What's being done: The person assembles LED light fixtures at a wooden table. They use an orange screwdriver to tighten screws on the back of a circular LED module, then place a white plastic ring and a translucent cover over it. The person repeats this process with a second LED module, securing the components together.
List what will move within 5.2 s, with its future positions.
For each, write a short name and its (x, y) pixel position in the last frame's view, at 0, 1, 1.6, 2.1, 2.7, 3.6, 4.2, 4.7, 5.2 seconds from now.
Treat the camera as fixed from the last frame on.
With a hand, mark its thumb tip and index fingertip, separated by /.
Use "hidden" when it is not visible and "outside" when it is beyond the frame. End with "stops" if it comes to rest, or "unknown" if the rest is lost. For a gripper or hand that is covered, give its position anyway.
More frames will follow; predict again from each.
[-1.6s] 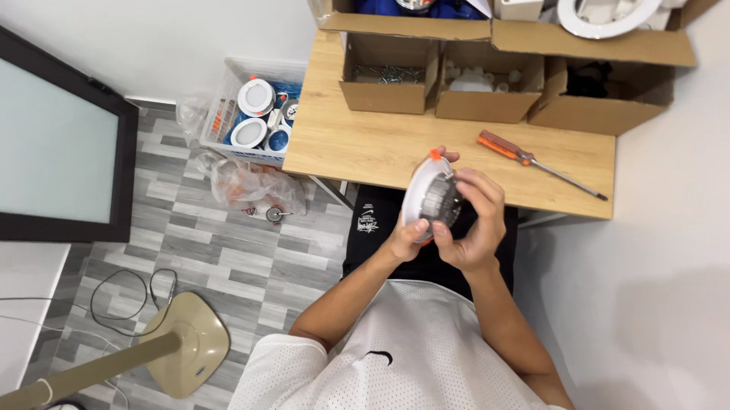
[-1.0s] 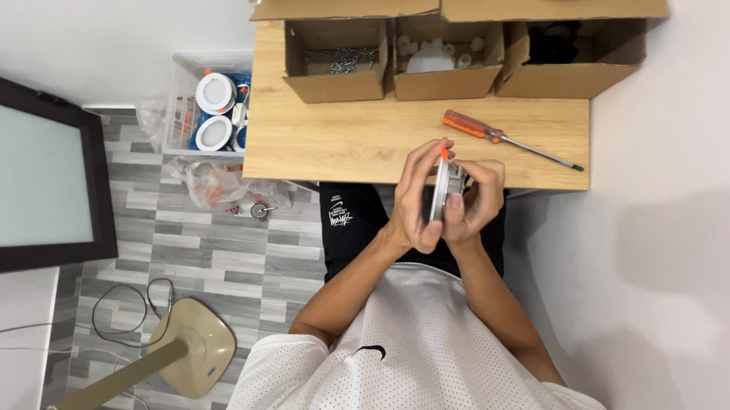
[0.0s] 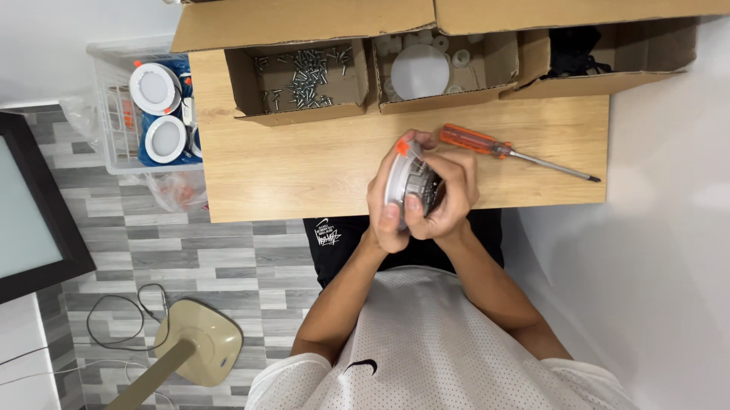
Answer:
gray metal LED housing with orange clips: (423, 186) (450, 171) (433, 195) (438, 190) (442, 186) (446, 185) stops
white plastic ring: (398, 182) (369, 164) stops
orange-handled screwdriver: (503, 150) (503, 150) (503, 150) (503, 150) (605, 187) (550, 179) (543, 177) (501, 200) (500, 189)
left hand: (407, 213)/(416, 141) (325, 158)/(341, 130) (459, 242)/(416, 158) (457, 221)/(436, 170) (457, 217)/(439, 167) (452, 211)/(441, 166) stops
right hand: (403, 210)/(420, 168) (470, 165)/(452, 139) (459, 180)/(442, 160) (473, 153)/(485, 127) (618, 186)/(626, 162) (593, 184)/(616, 167) (587, 185)/(637, 169) (571, 224)/(539, 215) (531, 220)/(508, 199)

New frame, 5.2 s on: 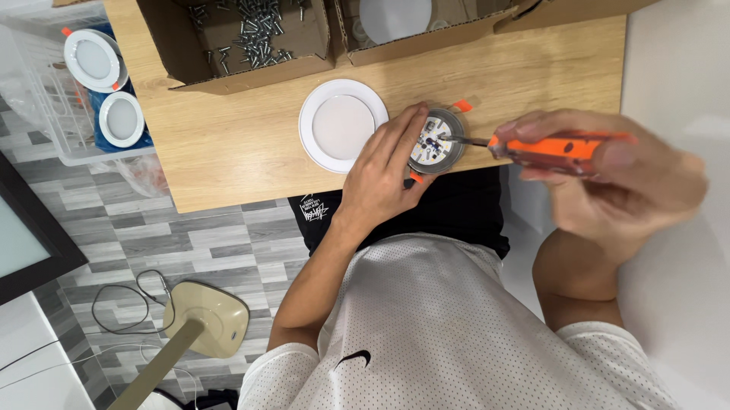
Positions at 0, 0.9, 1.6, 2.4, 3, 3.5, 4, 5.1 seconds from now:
orange-handled screwdriver: (500, 145) (515, 151) (511, 152) (493, 164) (492, 167) (505, 151) stops
right hand: (539, 181)/(511, 158) (580, 169)/(678, 146) (561, 163)/(574, 143) (542, 195)/(577, 188) (506, 205)/(576, 197) (611, 170)/(541, 158) (604, 171)/(539, 145) (620, 178)/(535, 156)

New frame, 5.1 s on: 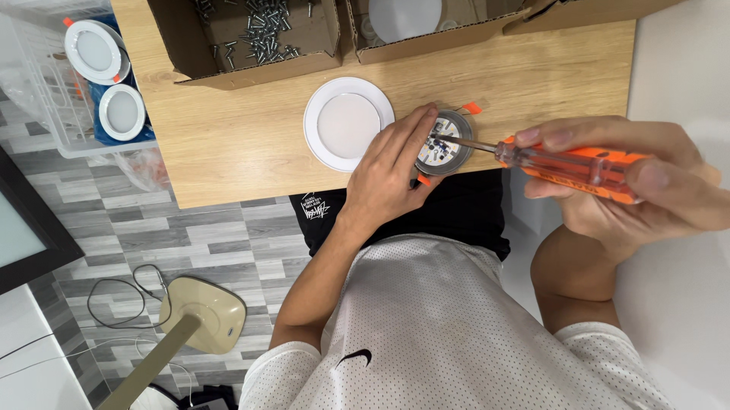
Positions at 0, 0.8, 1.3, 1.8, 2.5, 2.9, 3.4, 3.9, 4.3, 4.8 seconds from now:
gray metal LED housing with orange clips: (444, 142) (444, 141) (443, 139) (443, 143) (443, 145) (443, 145) (442, 144) (446, 140) (447, 142) (452, 178)
orange-handled screwdriver: (509, 151) (502, 148) (492, 141) (647, 231) (467, 143) (467, 140) (465, 152) (449, 157) (525, 155) (517, 181)
left hand: (447, 173)/(434, 121) (448, 172)/(436, 120) (449, 171)/(435, 119) (449, 172)/(435, 122) (452, 174)/(442, 117) (452, 174)/(444, 118) (449, 172)/(443, 117) (442, 169)/(442, 116) (456, 174)/(447, 121) (456, 220)/(418, 191)
right hand: (630, 180)/(543, 157) (515, 183)/(620, 161) (500, 167)/(604, 137) (723, 233)/(676, 210) (456, 141)/(458, 142) (455, 141)/(459, 140) (451, 150)/(449, 147) (443, 158)/(442, 155) (486, 138)/(489, 127) (464, 173)/(486, 145)

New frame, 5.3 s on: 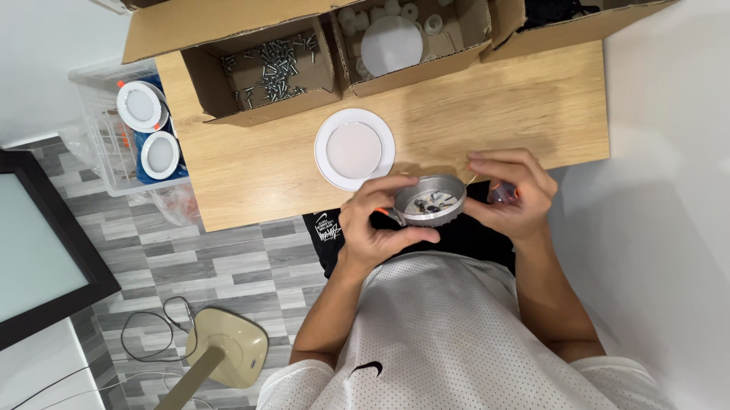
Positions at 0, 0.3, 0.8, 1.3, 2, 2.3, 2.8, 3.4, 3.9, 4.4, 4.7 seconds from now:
gray metal LED housing with orange clips: (430, 200) (422, 189) (412, 179) (408, 191) (385, 179) (368, 174) (356, 170) (360, 173) (352, 174) (340, 174) (327, 170)
orange-handled screwdriver: (504, 194) (501, 187) (491, 182) (473, 188) (483, 204) (499, 221) (529, 217) (521, 210) (502, 213) (483, 206) (477, 207)
left hand: (440, 240)/(393, 215) (430, 220)/(377, 216) (418, 203)/(369, 210) (407, 213)/(392, 193) (392, 209)/(370, 200) (374, 203)/(353, 205) (365, 197)/(346, 201) (372, 199)/(349, 205) (363, 199)/(343, 211) (349, 195)/(334, 200) (339, 191)/(325, 202)
right hand: (446, 191)/(473, 167) (447, 190)/(479, 179) (440, 186)/(472, 179) (425, 208)/(448, 188) (459, 198)/(448, 190) (563, 232)/(522, 206) (606, 248)/(595, 202) (594, 244)/(580, 200) (511, 236)/(550, 209) (513, 226)/(520, 204) (498, 235)/(520, 208)

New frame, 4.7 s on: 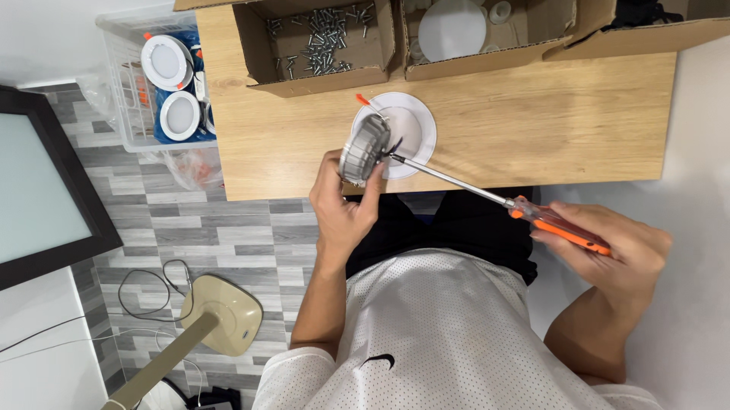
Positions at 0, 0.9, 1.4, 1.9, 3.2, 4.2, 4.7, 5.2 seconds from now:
gray metal LED housing with orange clips: (365, 148) (371, 150) (346, 144) (359, 150) (189, 71) stops
translucent round cover: (400, 132) (400, 132) (400, 132) (400, 132) (400, 132) (374, 137) (378, 124) (393, 149)
orange-handled screwdriver: (518, 207) (509, 212) (521, 203) (548, 148) (535, 135) stops
left hand: (380, 171)/(363, 181) (383, 174)/(366, 171) (366, 168)/(346, 180) (352, 184)/(356, 188) (412, 196)/(412, 189) (387, 324)/(406, 293) (384, 312)/(401, 291) (392, 236)/(390, 216)
right hand: (536, 239)/(566, 214) (533, 239)/(553, 216) (539, 229)/(561, 205) (563, 167)/(579, 158) (550, 155)/(564, 145) (417, 176)/(418, 157) (405, 160)/(402, 159) (405, 202)/(414, 179)

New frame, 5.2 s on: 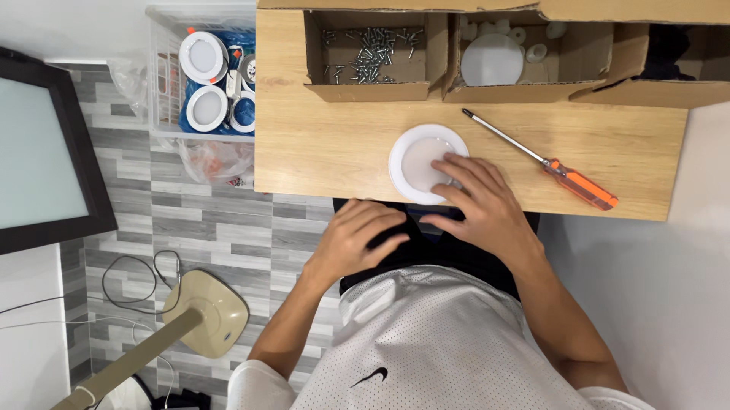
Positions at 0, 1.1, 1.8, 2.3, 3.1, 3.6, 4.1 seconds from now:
white plastic ring: (429, 164) (456, 180) (380, 155) stops
translucent round cover: (428, 164) (470, 139) (460, 145) (473, 201) (489, 196) (489, 159) (498, 155)
left hand: (410, 246)/(411, 227) (452, 176)/(449, 166) (369, 144)/(359, 127) (367, 141)/(359, 124) (496, 239)/(491, 182) (500, 204)/(484, 134) (502, 182)/(492, 129)
right hand: (426, 216)/(438, 196) (470, 199)/(473, 175) (449, 211)/(461, 177) (491, 212)/(490, 214) (511, 203)/(520, 190) (475, 198)/(520, 137) (489, 188)/(503, 162)

